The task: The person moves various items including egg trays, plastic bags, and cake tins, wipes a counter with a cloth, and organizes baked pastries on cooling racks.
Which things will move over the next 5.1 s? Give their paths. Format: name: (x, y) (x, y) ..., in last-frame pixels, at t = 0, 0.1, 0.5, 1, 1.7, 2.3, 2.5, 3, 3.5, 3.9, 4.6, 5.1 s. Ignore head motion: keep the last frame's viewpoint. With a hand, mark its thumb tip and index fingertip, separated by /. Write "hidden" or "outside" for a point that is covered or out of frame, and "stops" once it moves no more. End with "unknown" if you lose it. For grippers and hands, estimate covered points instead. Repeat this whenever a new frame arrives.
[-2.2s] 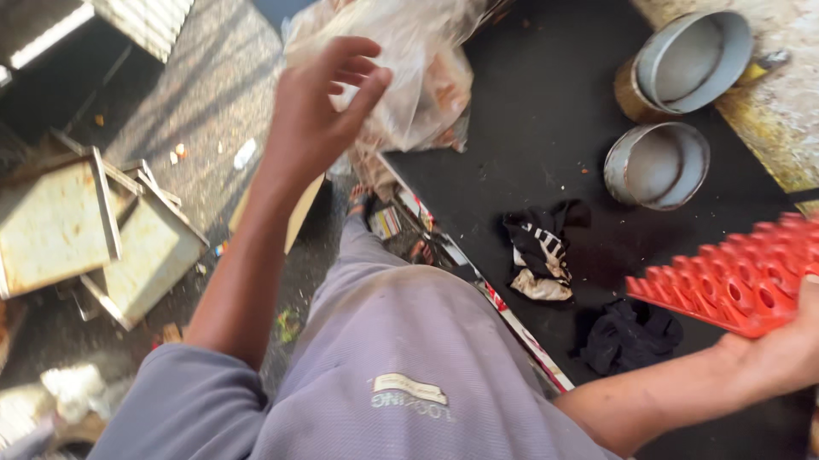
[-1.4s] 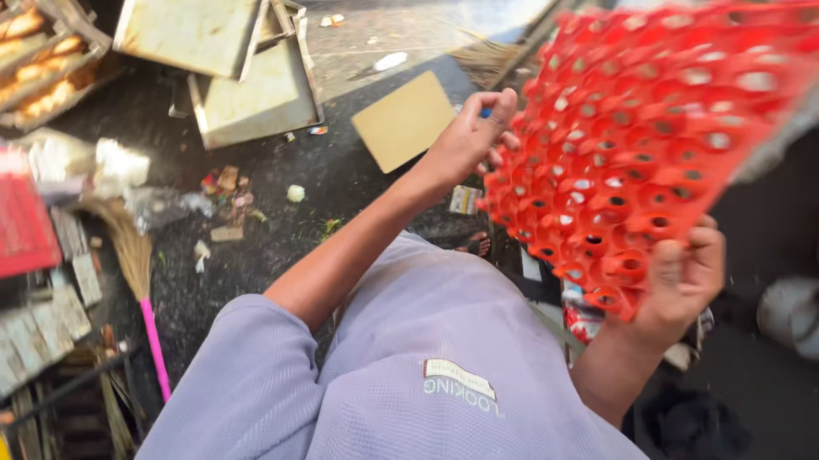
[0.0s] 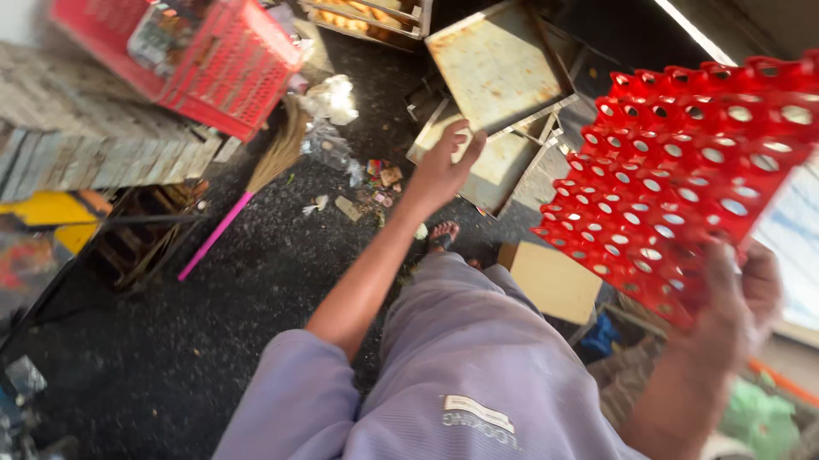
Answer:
red-orange plastic egg tray: (672, 185) (648, 160) (664, 154) (578, 185) (655, 172) outside outside outside outside outside outside outside
left hand: (483, 139)/(467, 125) (471, 125)/(465, 119) (438, 145)/(437, 141) (434, 253)/(406, 243) (491, 262)/(463, 251) (669, 162)/(645, 140) (728, 158)/(712, 135) outside outside outside outside outside
right hand: (716, 250)/(721, 258) (723, 225)/(720, 235) (683, 185)/(692, 185) (635, 195)/(636, 185) (722, 188)/(719, 183) outside outside outside outside outside outside outside

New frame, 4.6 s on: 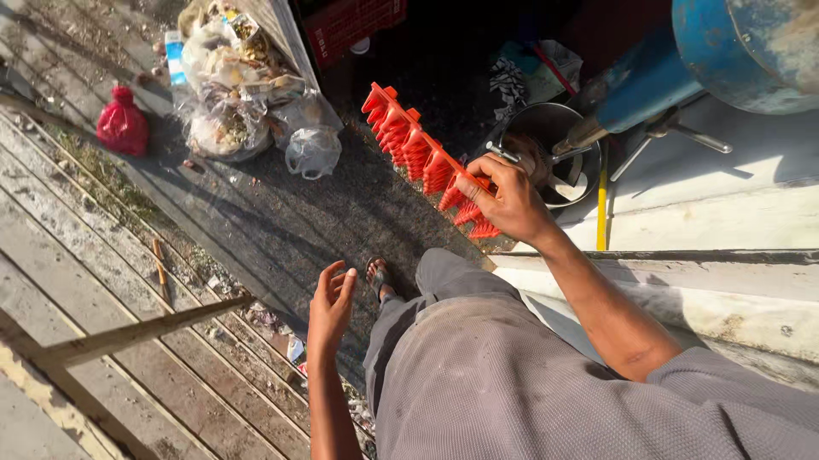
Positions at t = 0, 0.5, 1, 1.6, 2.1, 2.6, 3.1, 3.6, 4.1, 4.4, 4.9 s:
red-orange plastic egg tray: (426, 160) outside outside outside outside outside outside outside outside outside outside
left hand: (349, 268)/(340, 257) (342, 52)/(337, 55) outside outside outside outside outside outside outside outside outside
right hand: (459, 177)/(466, 178) outside outside outside outside outside outside outside outside outside outside

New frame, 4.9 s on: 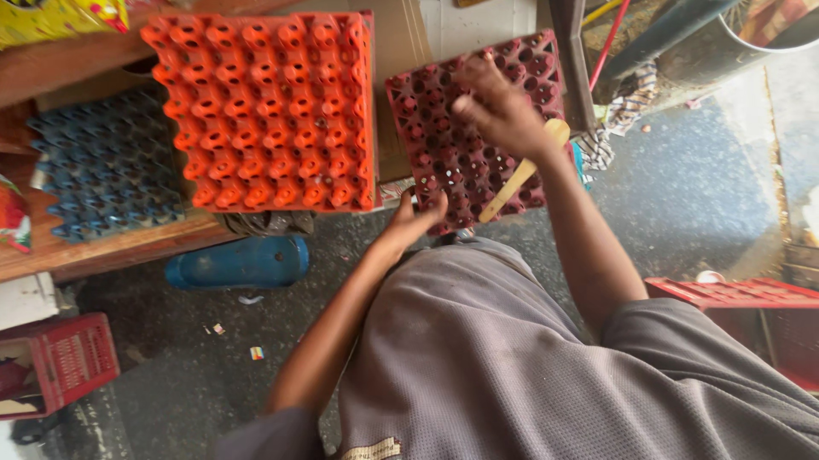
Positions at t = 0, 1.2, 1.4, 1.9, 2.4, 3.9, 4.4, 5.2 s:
red-orange plastic egg tray: (269, 112) (269, 112) (269, 112) (269, 112) (317, 119) (390, 69) stops
stack of maroon egg trays: (480, 134) (476, 52) (463, 57) stops
blue plastic egg tray: (109, 164) (109, 164) (109, 164) (109, 164) (109, 164) (62, 189) (54, 205) (225, 132)
wooden spatula: (525, 170) (617, 53) (605, 78) (421, 154) (384, 144) (339, 133) (322, 134) (343, 129)
left hand: (445, 200)/(428, 185) (406, 88)/(404, 87) (395, 115)/(394, 90) (118, 161)/(147, 172) (226, 205)/(216, 172) (52, 214)/(68, 212) (29, 293)/(74, 254) (157, 186)/(175, 183)
right hand: (458, 109)/(460, 74) (597, 38)/(580, 69) (616, 44)/(588, 66) (401, 174)/(403, 171) (367, 162)/(379, 157) (326, 147)/(329, 130) (314, 166)/(317, 149) (321, 169)/(338, 146)

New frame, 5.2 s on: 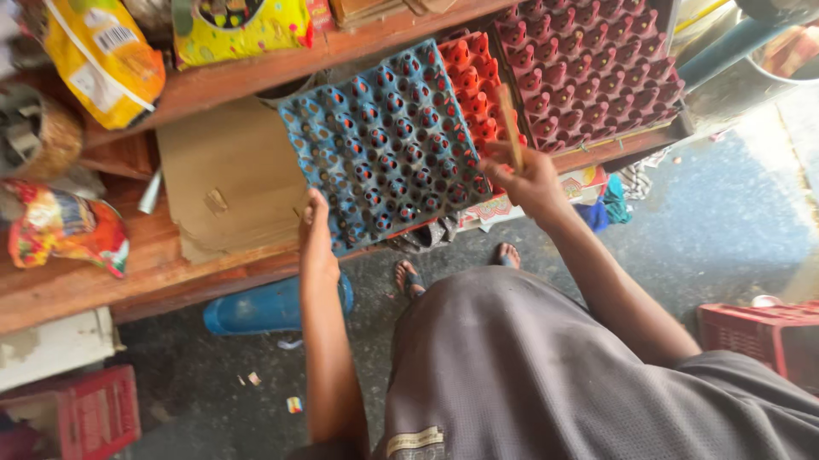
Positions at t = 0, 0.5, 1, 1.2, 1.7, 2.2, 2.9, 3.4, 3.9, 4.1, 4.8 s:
blue plastic egg tray: (384, 143) (427, 127) (425, 133) stops
wooden spatula: (512, 130) (581, 132) (569, 157) (553, 153) (492, 163) (476, 162) (483, 216) (444, 249) (451, 239) (457, 186) (412, 132)
left hand: (317, 194)/(316, 198) (375, 183)/(356, 169) (400, 246)/(366, 239) (380, 247)/(353, 253) (351, 248)/(329, 253) (396, 262)/(367, 249) (411, 263)/(388, 250) (399, 264)/(380, 260) (396, 268)/(377, 260) (385, 272)/(361, 234) (354, 298)/(315, 259)
right hand: (484, 170)/(489, 152) (521, 170)/(528, 144) (519, 170)/(520, 163) (506, 169)/(506, 163) (447, 183)/(454, 172) (456, 196)/(459, 197) (441, 260)/(444, 230) (419, 273)/(414, 254) (420, 268)/(424, 249) (433, 233)/(441, 213) (441, 158)/(452, 133)

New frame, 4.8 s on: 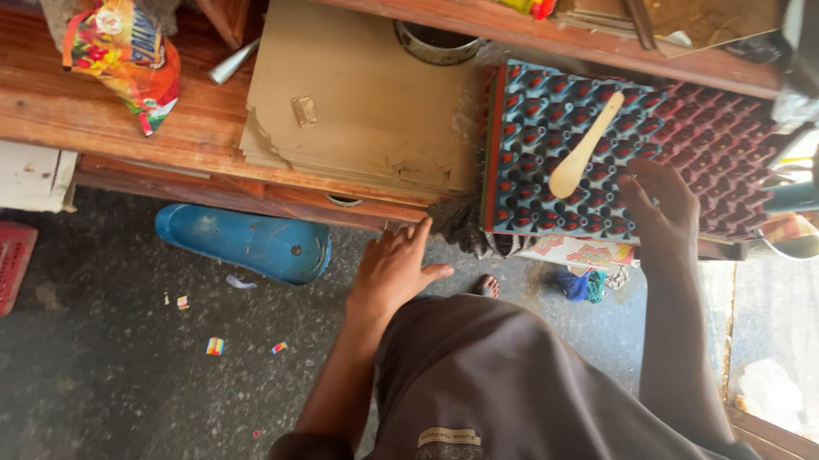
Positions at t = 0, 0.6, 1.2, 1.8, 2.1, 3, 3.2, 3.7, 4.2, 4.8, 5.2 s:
small brown cardboard scrap: (303, 111) (303, 111) (310, 101) (334, 153) (308, 122) (353, 115) (353, 115) (353, 115) (353, 115) hidden hidden
left hand: (450, 272)/(423, 216) (387, 159)/(383, 150) (306, 108)/(287, 87) (321, 155)/(314, 143) (309, 135)/(290, 128) (342, 114)/(301, 103) (341, 137)/(313, 129) (390, 171)/(379, 165) (451, 162)/(442, 155) (718, 245)/(710, 234) outside
right hand: (624, 184)/(636, 165) (604, 223)/(620, 207) (602, 220)/(623, 204) (566, 192)/(587, 172) (566, 203)/(583, 181) (610, 217)/(627, 195) (621, 210)/(638, 188) (596, 223)/(613, 195) (602, 266)/(626, 237) (802, 377)/outside outside

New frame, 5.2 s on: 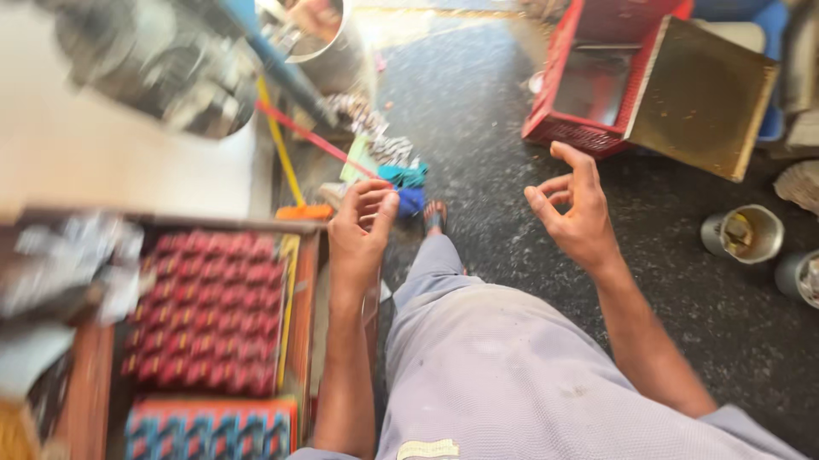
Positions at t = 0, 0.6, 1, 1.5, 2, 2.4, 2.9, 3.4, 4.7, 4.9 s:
left hand: (390, 196)/(381, 183) outside outside outside outside outside outside outside outside outside
right hand: (527, 191)/(553, 145) outside outside outside outside outside outside outside outside outside

